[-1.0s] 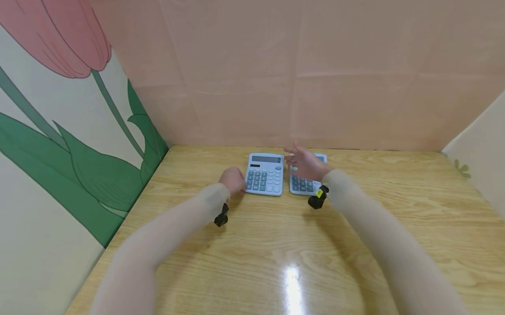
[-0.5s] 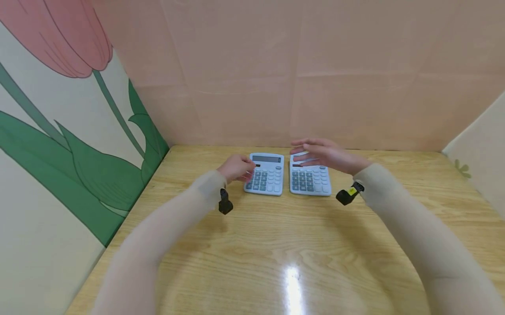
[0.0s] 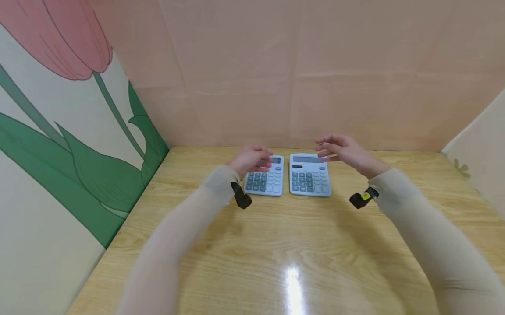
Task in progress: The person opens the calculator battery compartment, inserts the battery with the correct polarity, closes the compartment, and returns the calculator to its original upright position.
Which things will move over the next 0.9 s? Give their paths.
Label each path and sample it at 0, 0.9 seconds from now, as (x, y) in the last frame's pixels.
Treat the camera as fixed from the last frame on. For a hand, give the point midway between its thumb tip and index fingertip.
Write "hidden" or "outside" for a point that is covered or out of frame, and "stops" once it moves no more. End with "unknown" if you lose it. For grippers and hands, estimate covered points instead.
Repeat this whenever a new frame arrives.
left hand: (281, 156) (305, 182)
right hand: (329, 144) (338, 160)

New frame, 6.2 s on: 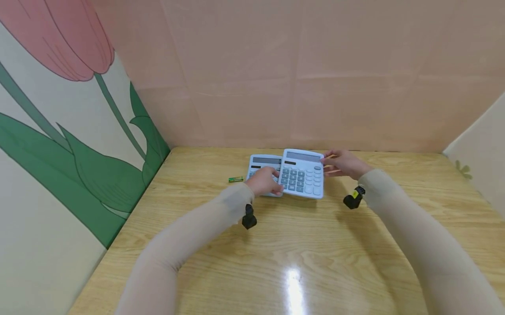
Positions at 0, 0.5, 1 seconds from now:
light blue calculator: (301, 173) (300, 167) (301, 157)
left hand: (291, 182) (289, 174) (289, 165)
right hand: (331, 160) (332, 157) (335, 148)

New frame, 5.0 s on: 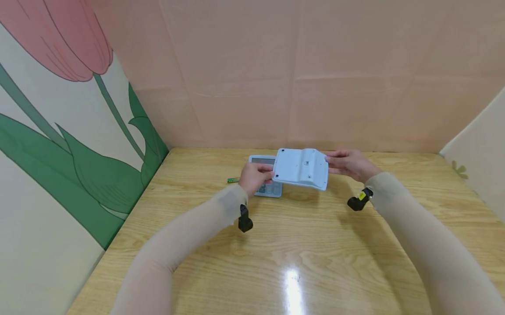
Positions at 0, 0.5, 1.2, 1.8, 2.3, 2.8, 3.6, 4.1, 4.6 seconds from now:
light blue calculator: (301, 168) (304, 180) (307, 204) (310, 210) stops
light blue battery cover: (310, 166) (313, 178) (316, 202) (319, 207) stops
left hand: (284, 172) (287, 185) (290, 211) (293, 217) stops
right hand: (335, 158) (336, 170) (339, 190) (342, 197) stops

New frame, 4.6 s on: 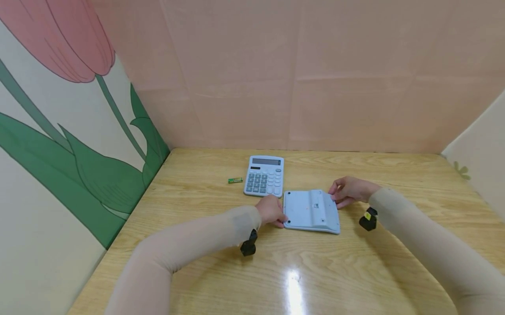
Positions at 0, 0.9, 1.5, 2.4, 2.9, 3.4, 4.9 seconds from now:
light blue battery cover: (320, 208) (320, 209) (320, 209) (324, 209) (323, 206) (323, 204) (351, 172)
right hand: (341, 197) (331, 194) (327, 199) (325, 197) (327, 207) (328, 207) (358, 171)

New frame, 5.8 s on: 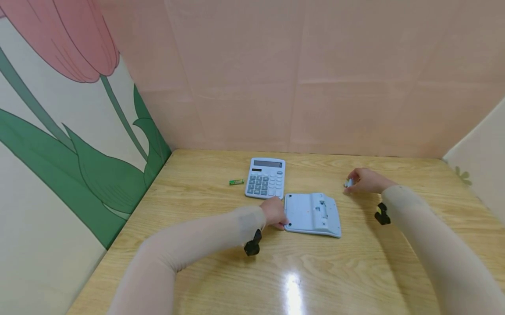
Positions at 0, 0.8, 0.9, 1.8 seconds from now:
right hand: (355, 184) (356, 182) (355, 178) (339, 208)

